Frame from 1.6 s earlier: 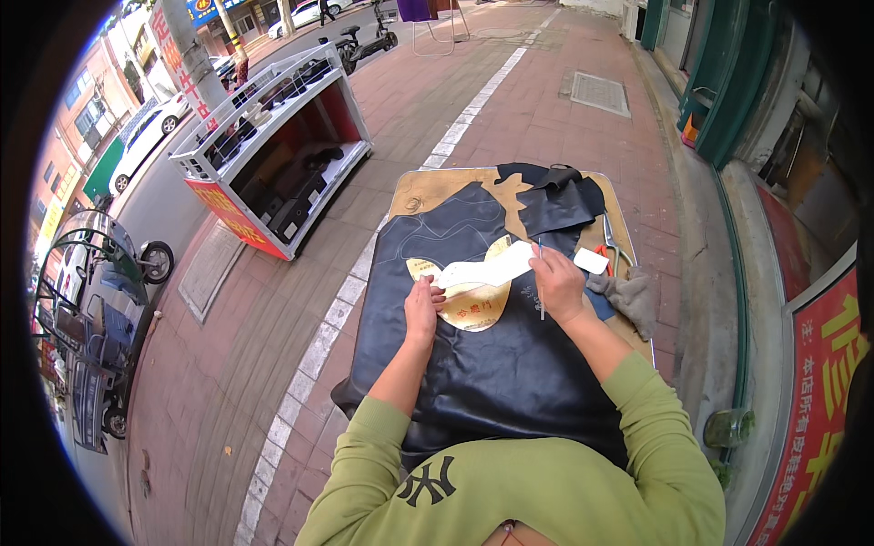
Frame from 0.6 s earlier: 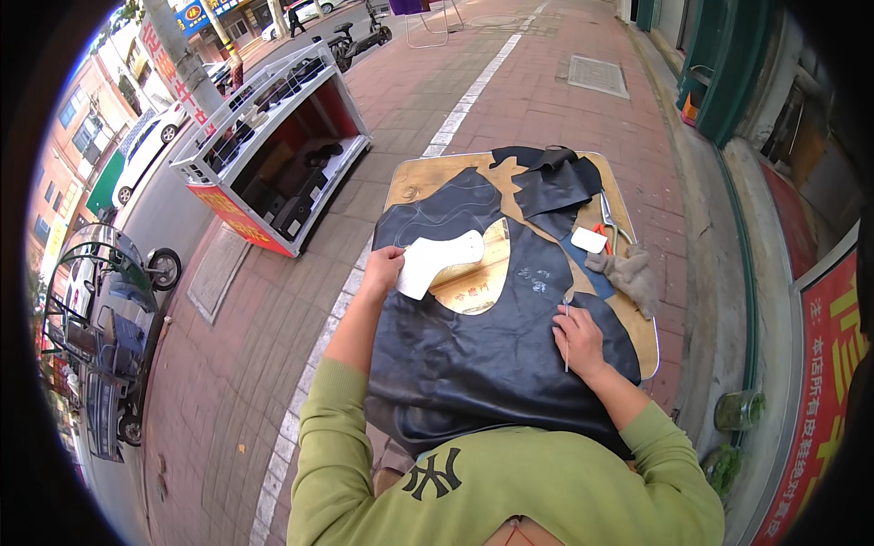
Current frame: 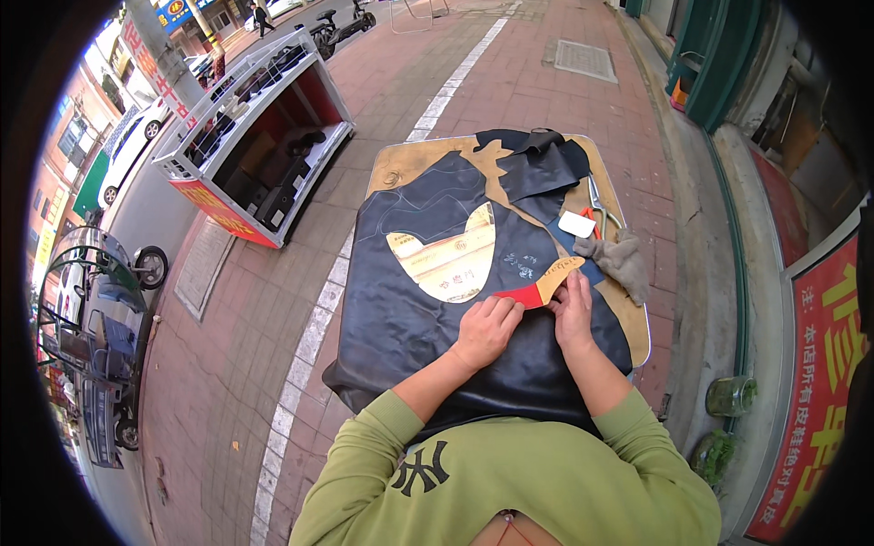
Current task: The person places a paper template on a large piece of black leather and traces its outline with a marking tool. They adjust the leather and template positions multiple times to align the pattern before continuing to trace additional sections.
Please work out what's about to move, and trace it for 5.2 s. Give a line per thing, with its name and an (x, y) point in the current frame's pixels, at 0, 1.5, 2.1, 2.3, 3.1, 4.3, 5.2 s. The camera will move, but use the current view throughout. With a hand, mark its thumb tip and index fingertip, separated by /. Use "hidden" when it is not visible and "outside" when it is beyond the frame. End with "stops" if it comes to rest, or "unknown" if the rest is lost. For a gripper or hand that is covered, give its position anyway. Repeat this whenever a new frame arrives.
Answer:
small white and red paper template: (538, 289) (524, 258) (527, 251) (527, 251) (529, 258) stops
thin silver marking pen: hidden (559, 227) (565, 306) (556, 313) (545, 323) (539, 327) (539, 330)
left hand: (514, 317)/(522, 304) (515, 271)/(501, 245) (516, 259)/(515, 246) (514, 260)/(514, 249) (523, 261)/(518, 241) (530, 268)/(521, 238) (537, 271)/(524, 238)
right hand: (567, 274)/(562, 269) (535, 223)/(542, 213) (554, 289)/(557, 281) (542, 299)/(548, 287) (538, 305)/(541, 304) (533, 310)/(538, 308) (535, 313)/(536, 311)

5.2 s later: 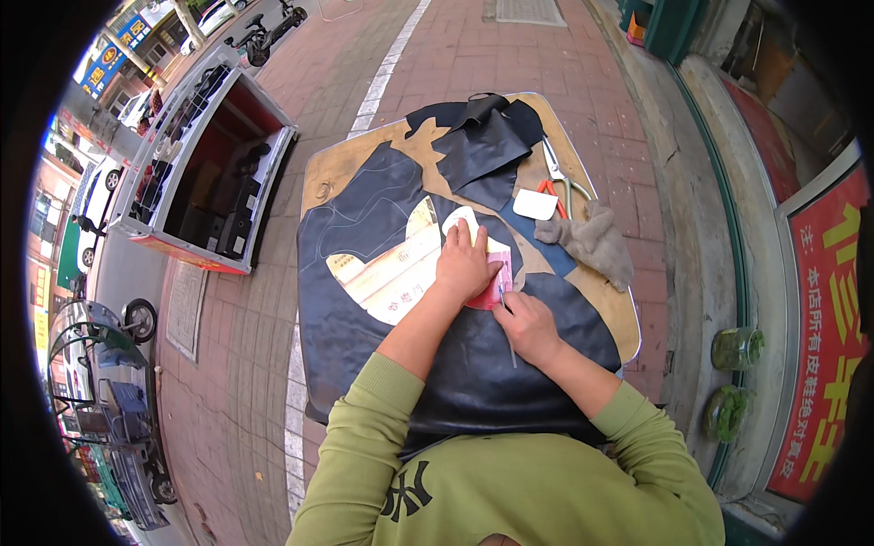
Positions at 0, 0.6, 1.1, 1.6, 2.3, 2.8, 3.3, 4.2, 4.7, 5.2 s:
thin silver marking pen: (509, 337) (514, 344) (512, 341) (513, 339) (511, 339) (510, 340) (509, 342) (511, 342) (520, 333) (518, 321)
left hand: (499, 263)/(479, 228) (505, 274)/(478, 227) (501, 248)/(475, 219) (508, 244)/(475, 210) (482, 236)/(467, 212) (475, 234)/(456, 210) (479, 242)/(459, 220) (484, 248)/(475, 222) (492, 254)/(479, 226) (487, 262)/(478, 228)
right hand: (501, 319)/(502, 317) (503, 324)/(505, 314) (502, 323)/(503, 315) (504, 322)/(503, 314) (501, 324)/(503, 317) (501, 324)/(503, 319) (501, 325)/(502, 319) (504, 326)/(503, 320) (512, 319)/(508, 311) (508, 304)/(503, 298)

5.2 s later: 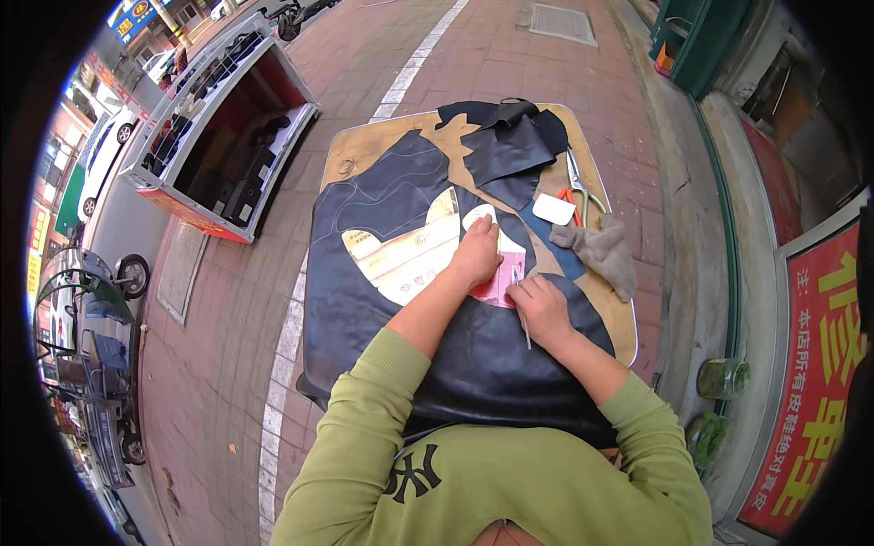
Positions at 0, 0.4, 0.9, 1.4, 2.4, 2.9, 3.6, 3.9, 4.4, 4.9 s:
left hand: (499, 259)/(494, 225) (490, 246)/(495, 229) (442, 247)/(432, 222) (454, 258)/(440, 229) (443, 312)/(438, 270) (421, 313)/(425, 289) (394, 281)/(405, 262) (392, 274)/(403, 258) (383, 276)/(399, 258) (381, 272)/(394, 254)
right hand: (517, 300)/(513, 294) (502, 231)/(499, 224) (474, 248)/(468, 229) (467, 255)/(462, 232) (461, 257)/(461, 239) (460, 256)/(459, 239) (461, 247)/(460, 235) stops

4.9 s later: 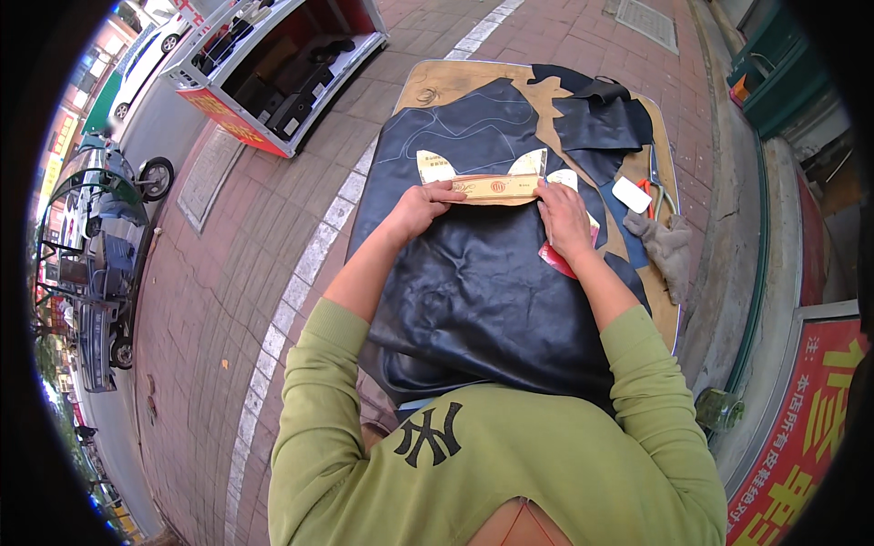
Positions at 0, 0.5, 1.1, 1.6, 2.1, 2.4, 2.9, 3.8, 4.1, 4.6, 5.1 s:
large U-shaped paper template: (488, 188) (484, 204) (482, 210) stops
thin silver marking pen: hidden hidden hidden hidden hidden hidden (544, 221) (552, 224) (552, 223) (533, 252) (518, 274)
large black leather sheet: (493, 270) (493, 270) (493, 270) (493, 270) (493, 270) (493, 270) (486, 268) (457, 268) stops
left hand: (445, 209)/(463, 195) (442, 225)/(464, 213) stops
right hand: (539, 205)/(538, 192) (527, 216)/(536, 195) (525, 220)/(535, 198) (526, 220)/(535, 198) (525, 220)/(536, 203) (526, 220)/(536, 202) (528, 220)/(536, 204) (534, 219)/(541, 201) (532, 218)/(539, 201) (518, 235)/(516, 220) (502, 258)/(495, 247)

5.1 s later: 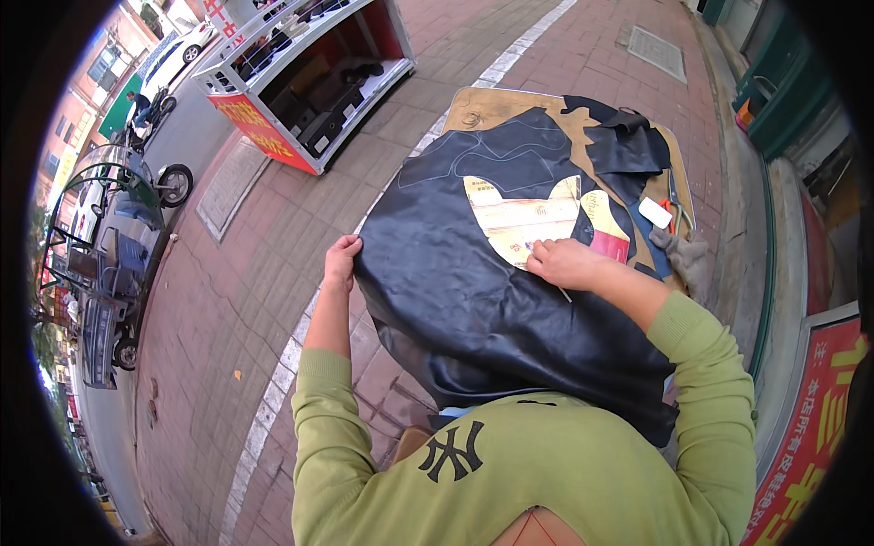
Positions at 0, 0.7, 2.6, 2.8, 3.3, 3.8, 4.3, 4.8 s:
large U-shaped paper template: (524, 225) (527, 230) (581, 191) (593, 218) (569, 210) stops
thin silver marking pen: (559, 284) (538, 298) (628, 194) hidden hidden hidden (634, 283) (631, 289)
left hand: (360, 238)/(362, 236) (358, 239)/(361, 237) (349, 263)/(352, 265) (350, 264)/(351, 266) (348, 270)/(351, 270) (344, 269)/(348, 269) (351, 263)/(353, 264) (349, 263)/(350, 264)
right hand: (544, 269)/(538, 259) (527, 279)/(528, 275) (613, 158)/(612, 154) (602, 167)/(603, 165) (583, 177)/(586, 175) (637, 206)/(638, 200) (634, 272)/(637, 263) (629, 274)/(634, 264)

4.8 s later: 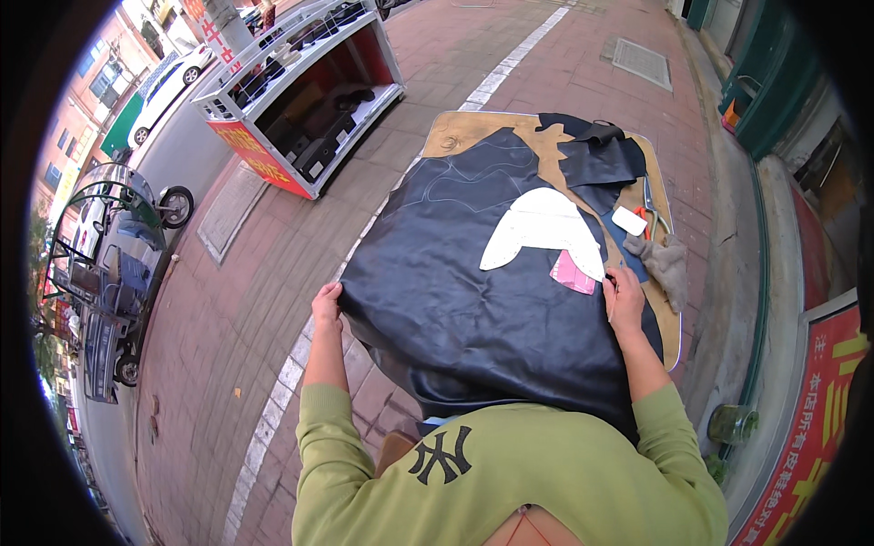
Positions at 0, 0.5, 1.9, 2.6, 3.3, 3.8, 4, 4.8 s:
small white and red paper template: (574, 266) (574, 266) (624, 174) (627, 195) stops
thin silver marking pen: (608, 297) (606, 302) (659, 222) (610, 282) hidden hidden hidden (595, 322)
large black leather sheet: (492, 298) (504, 294) (515, 290) stops
left hand: (338, 282)/(340, 283) (453, 248)/(444, 230) (515, 250)/(520, 231) (515, 247)/(520, 234) (546, 259)/(539, 230) (540, 245)/(560, 230) (536, 247)/(560, 232) (532, 252)/(556, 236)
right hand: (606, 283)/(610, 273) (597, 285)/(605, 273) (663, 200)/(671, 192) (593, 276)/(604, 267) (593, 279)/(602, 265) (599, 256)/(603, 245) (601, 285)/(604, 274) (590, 300)/(591, 296)

